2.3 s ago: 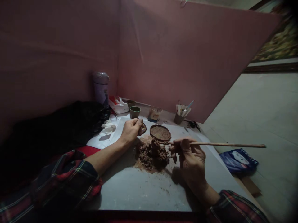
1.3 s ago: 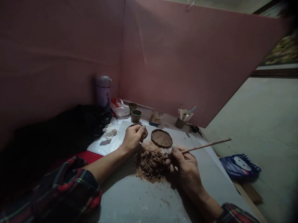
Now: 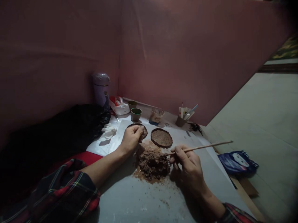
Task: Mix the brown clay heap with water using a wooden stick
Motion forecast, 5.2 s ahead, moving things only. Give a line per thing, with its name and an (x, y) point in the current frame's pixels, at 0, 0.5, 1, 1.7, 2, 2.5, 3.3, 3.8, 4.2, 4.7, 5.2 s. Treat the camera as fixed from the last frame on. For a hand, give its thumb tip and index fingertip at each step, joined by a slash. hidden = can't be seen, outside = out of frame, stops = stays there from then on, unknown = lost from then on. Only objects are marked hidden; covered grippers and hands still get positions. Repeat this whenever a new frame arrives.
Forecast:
long wooden stick: (197, 148) (206, 152) (178, 150) (202, 147) (196, 149) (181, 151) (188, 148) (188, 147) (187, 149) (186, 147) (193, 150)
right hand: (176, 148)/(173, 153) (188, 148)/(186, 156) (170, 149)/(172, 162) (187, 144)/(184, 151) (175, 149)/(172, 155) (171, 151)/(170, 157) (177, 147)/(178, 154) (178, 147)/(178, 153) (173, 145)/(179, 159) (177, 147)/(175, 153) (176, 145)/(185, 160)

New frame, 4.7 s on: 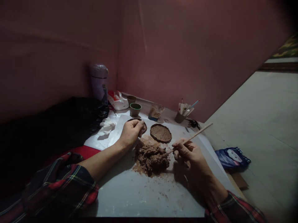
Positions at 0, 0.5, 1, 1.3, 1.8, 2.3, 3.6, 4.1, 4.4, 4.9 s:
long wooden stick: (186, 141) (193, 144) (205, 149) (206, 147) (184, 144) (194, 141) (190, 146) (198, 142) (195, 144) (202, 143)
right hand: (177, 142)/(175, 147) (176, 140)/(184, 154) (182, 141)/(191, 161) (190, 138)/(192, 151) (173, 144)/(177, 149) (181, 139)/(187, 148) (176, 148)/(177, 153) (182, 144)/(183, 149) (179, 146)/(180, 150) (192, 142)/(192, 146)

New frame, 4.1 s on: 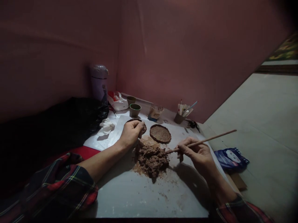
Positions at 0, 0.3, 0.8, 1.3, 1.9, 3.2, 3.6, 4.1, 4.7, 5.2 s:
long wooden stick: (198, 142) (194, 144) (201, 143) (187, 148) (203, 146) (200, 145) (194, 143) (196, 145) (198, 144) (201, 144)
right hand: (181, 145)/(183, 149) (178, 146)/(180, 151) (191, 143)/(192, 147) (175, 153)/(176, 156) (189, 146)/(189, 150) (184, 147)/(184, 152) (178, 145)/(178, 149) (179, 145)/(180, 149) (182, 144)/(184, 149) (189, 143)/(190, 148)

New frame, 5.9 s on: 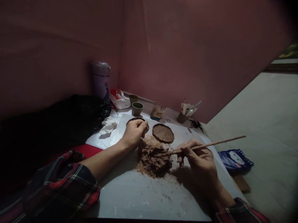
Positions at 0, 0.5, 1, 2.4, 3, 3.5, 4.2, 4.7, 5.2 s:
long wooden stick: (202, 146) (207, 149) (209, 150) (219, 165) (173, 188) (222, 187) (230, 196) (219, 163) (205, 151)
right hand: (184, 147)/(184, 152) (182, 149)/(181, 154) (182, 150)/(182, 154) (178, 161)/(175, 165) (180, 217)/(168, 192) (172, 166)/(165, 162) (175, 168)/(165, 164) (184, 158)/(179, 155) (186, 148)/(181, 152)

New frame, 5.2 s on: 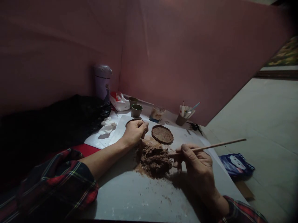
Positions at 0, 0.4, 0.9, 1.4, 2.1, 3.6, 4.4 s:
long wooden stick: (204, 148) (204, 148) (219, 147) (224, 148) (241, 158) (200, 144) (199, 145)
right hand: (185, 146)/(181, 151) (193, 141)/(189, 148) (212, 139)/(200, 148) (208, 139)/(198, 144) (203, 146)/(193, 151) (195, 138)/(192, 142) (194, 142)/(193, 141)

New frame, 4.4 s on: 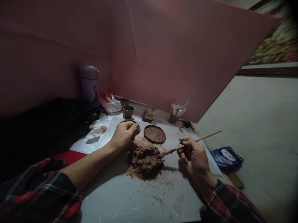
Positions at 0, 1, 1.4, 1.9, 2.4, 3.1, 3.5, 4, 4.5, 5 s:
long wooden stick: (189, 143) (195, 141) (198, 141) (195, 140) (196, 142) (194, 142) (199, 143) (198, 143) (194, 144) (192, 144)

